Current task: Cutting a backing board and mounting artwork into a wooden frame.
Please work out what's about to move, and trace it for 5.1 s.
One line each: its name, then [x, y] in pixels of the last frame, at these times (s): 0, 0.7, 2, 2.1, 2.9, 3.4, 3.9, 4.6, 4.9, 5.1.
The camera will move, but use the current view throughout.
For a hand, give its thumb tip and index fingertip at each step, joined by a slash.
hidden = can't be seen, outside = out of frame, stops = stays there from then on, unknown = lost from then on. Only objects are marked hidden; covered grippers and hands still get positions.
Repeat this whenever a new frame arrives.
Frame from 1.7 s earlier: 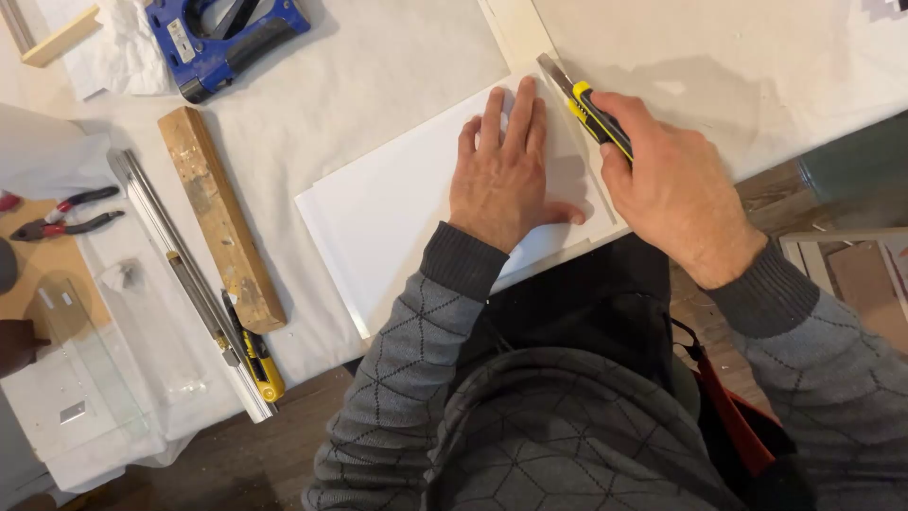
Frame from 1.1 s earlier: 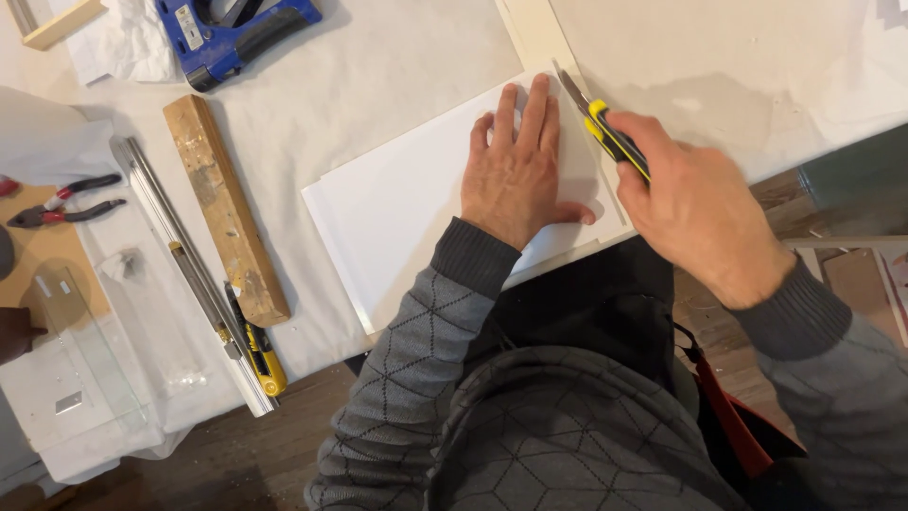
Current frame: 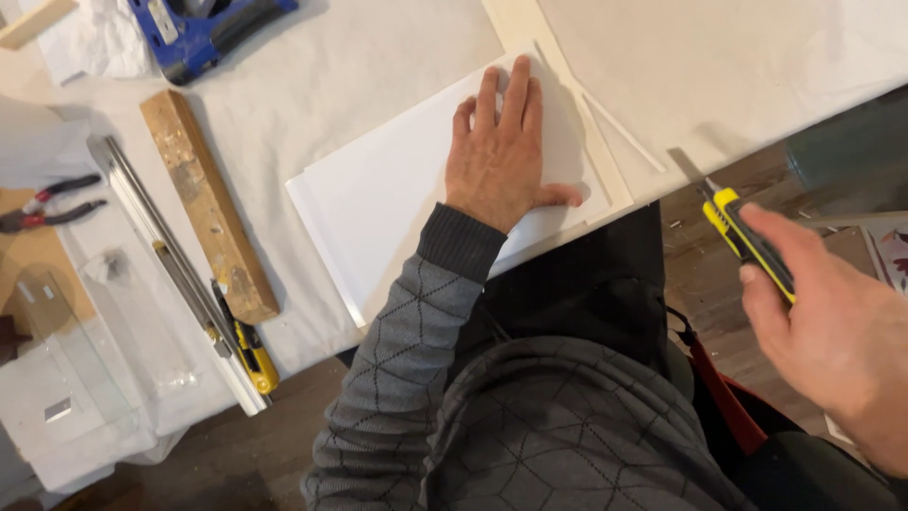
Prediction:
yellow and black utility knife with wide blade: [751, 244] [750, 64] stops
white backing board with purple artwork: [443, 182] [445, 182] [458, 188] [460, 189] [491, 188] [497, 196] [505, 183] [424, 107] [419, 100] [419, 101]
white paper sheet: [305, 212] [305, 212] [305, 212] [305, 212] [305, 212] [385, 322] [432, 356] [504, 237] stops
long flat pale wooden strip: [539, 43] [539, 43] [539, 43] [539, 43] [539, 43] [539, 43] [539, 43] [539, 43] [535, 60] [537, 61]
left hand: [584, 212]/[525, 82] [584, 208]/[527, 81] [568, 187]/[517, 76] [529, 165]/[477, 75] [442, 161]/[418, 120] [448, 153]/[416, 114] [415, 154]/[405, 163] [357, 149]/[335, 131] [360, 161]/[336, 139] [363, 166]/[340, 145]
right hand: [747, 270]/[761, 209] [687, 139]/[721, 98] [803, 264]/[807, 255] [706, 281]/[716, 268] [513, 261]/[501, 279] [502, 272]/[490, 285] [530, 270]/[535, 273] [523, 66]/[536, 22] [559, 95]/[567, 53] [561, 94]/[561, 61]

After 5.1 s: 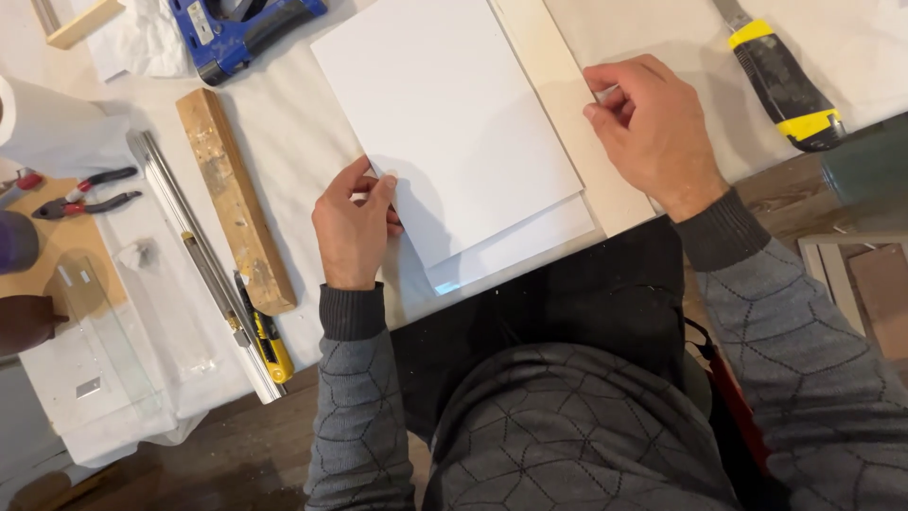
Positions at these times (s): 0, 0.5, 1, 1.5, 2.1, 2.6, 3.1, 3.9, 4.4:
white backing board with purple artwork: [447, 114] [442, 121] [442, 125] [400, 127] [439, 144] [433, 146] [463, 139] [480, 136] [486, 139]
left hand: [390, 176]/[370, 155] [385, 186]/[363, 168] [374, 194]/[365, 171] [344, 209]/[329, 184] [374, 209]/[367, 193] [367, 215]/[358, 192] [389, 203]/[380, 178] [433, 251]/[399, 202] [449, 304]/[441, 281]
right hand: [588, 110]/[590, 77] [590, 119]/[591, 90] [584, 142]/[584, 115] [565, 158]/[578, 119] [560, 161]/[577, 113] [560, 166]/[567, 123] [583, 155]/[566, 133] [620, 198]/[620, 146] [627, 251]/[626, 193]

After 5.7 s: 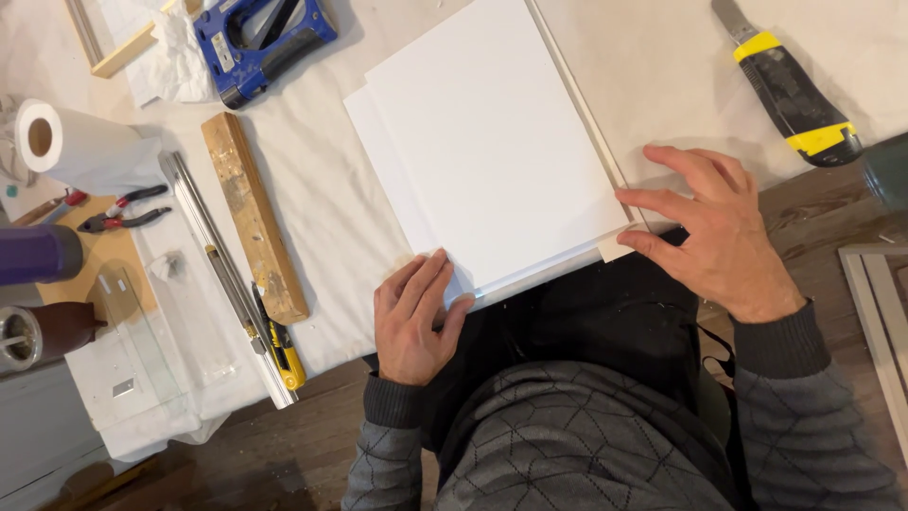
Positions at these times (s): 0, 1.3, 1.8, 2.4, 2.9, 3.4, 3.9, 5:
yellow and black utility knife with wide blade: [789, 94] [789, 94] [789, 94] [801, 77] [582, 40] [558, 38] [558, 36] [555, 30]
white backing board with purple artwork: [497, 142] [510, 144] [515, 157] [496, 156] [503, 150] [498, 145] stops
left hand: [467, 297]/[448, 264] [514, 216]/[471, 154] [556, 132]/[520, 32] [556, 157]/[512, 30] stops
right hand: [621, 243]/[622, 199] [768, 154]/[795, 120] [733, 164]/[764, 120] [787, 132]/[839, 79] [594, 86]/[602, 21] [566, 80]/[571, 19] [565, 77]/[569, 18] [566, 67]/[568, 16]

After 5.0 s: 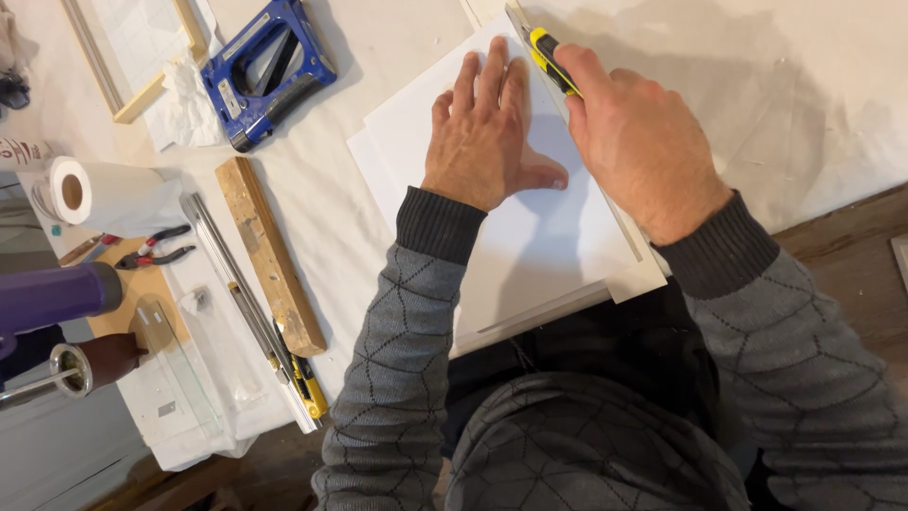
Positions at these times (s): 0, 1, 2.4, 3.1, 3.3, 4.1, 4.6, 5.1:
yellow and black utility knife with wide blade: [558, 70] [562, 75] [591, 126] [611, 151] [617, 167] [629, 200] [645, 223] [665, 264]
right hand: [570, 109]/[570, 59] [577, 111]/[579, 59] [604, 162]/[607, 112] [622, 196]/[625, 146] [631, 213]/[632, 161] [650, 252]/[650, 193] [663, 281]/[665, 221] [690, 330]/[683, 264]

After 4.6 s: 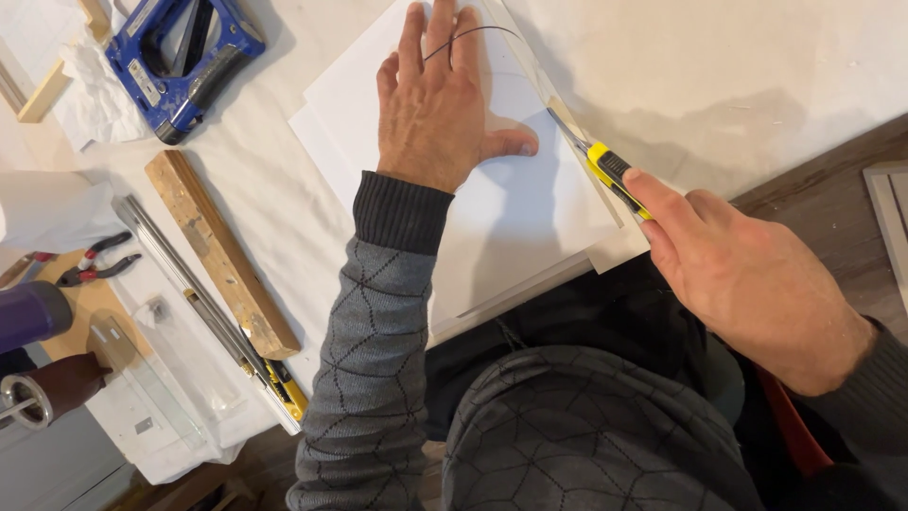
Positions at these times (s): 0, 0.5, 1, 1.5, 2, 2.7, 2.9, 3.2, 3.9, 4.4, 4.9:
yellow and black utility knife with wide blade: [620, 182] [644, 225] [667, 263] [681, 288] [694, 311] [812, 268] [807, 124] [772, 104] stops
white backing board with purple artwork: [461, 146] [462, 148] [463, 148] [462, 149] [460, 151] [457, 154] [449, 155] [445, 179] [445, 179] [462, 154] [489, 174]
left hand: [531, 152]/[462, 13] [529, 151]/[460, 10] [531, 151]/[466, 6] [530, 150]/[468, 4] [528, 146]/[468, 2] [527, 141]/[471, 2] [515, 145]/[437, 9] [440, 171]/[335, 87] [379, 118]/[334, 95] [436, 11]/outside unknown
right hand: [642, 241]/[641, 176] [674, 289]/[662, 221] [695, 328]/[689, 259] [713, 360]/[699, 282] [725, 380]/[713, 301] [807, 289]/[846, 232] [810, 175]/[850, 105] [646, 147]/[676, 101] [858, 359]/[885, 344] [568, 270]/[553, 259] [593, 299]/[584, 275]

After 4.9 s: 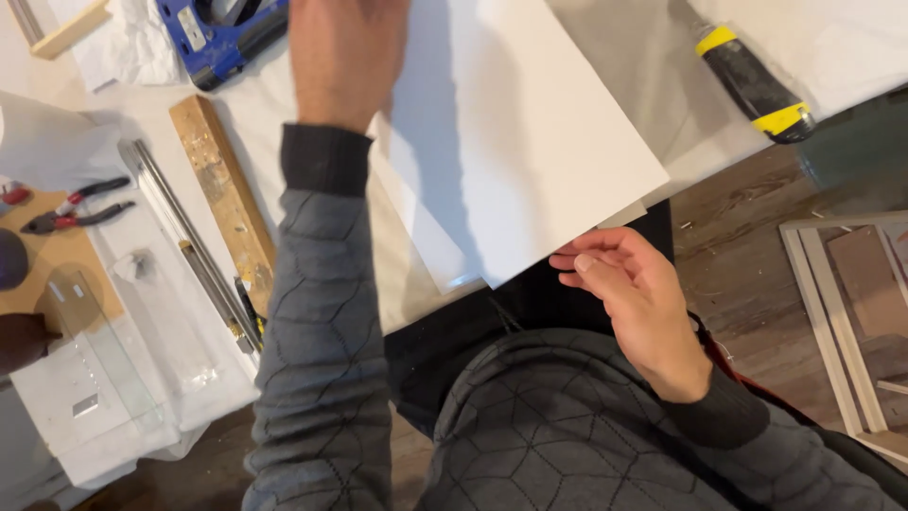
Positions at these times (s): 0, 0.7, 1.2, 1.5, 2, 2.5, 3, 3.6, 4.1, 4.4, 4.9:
white backing board with purple artwork: [511, 121] [480, 187] [468, 229] [462, 244] [525, 243] [513, 241] [529, 222] [501, 170] [510, 241] [536, 226] [532, 217]
right hand: [583, 260]/[572, 243] [647, 220]/[652, 162] [623, 263]/[631, 163] [625, 281]/[633, 149] [757, 196]/[773, 125] [765, 149]/[723, 76] [735, 72]/[694, 81] [729, 83]/[699, 114] [743, 75]/[707, 48] [801, 97]/[687, 32] [763, 126]/[681, 56]

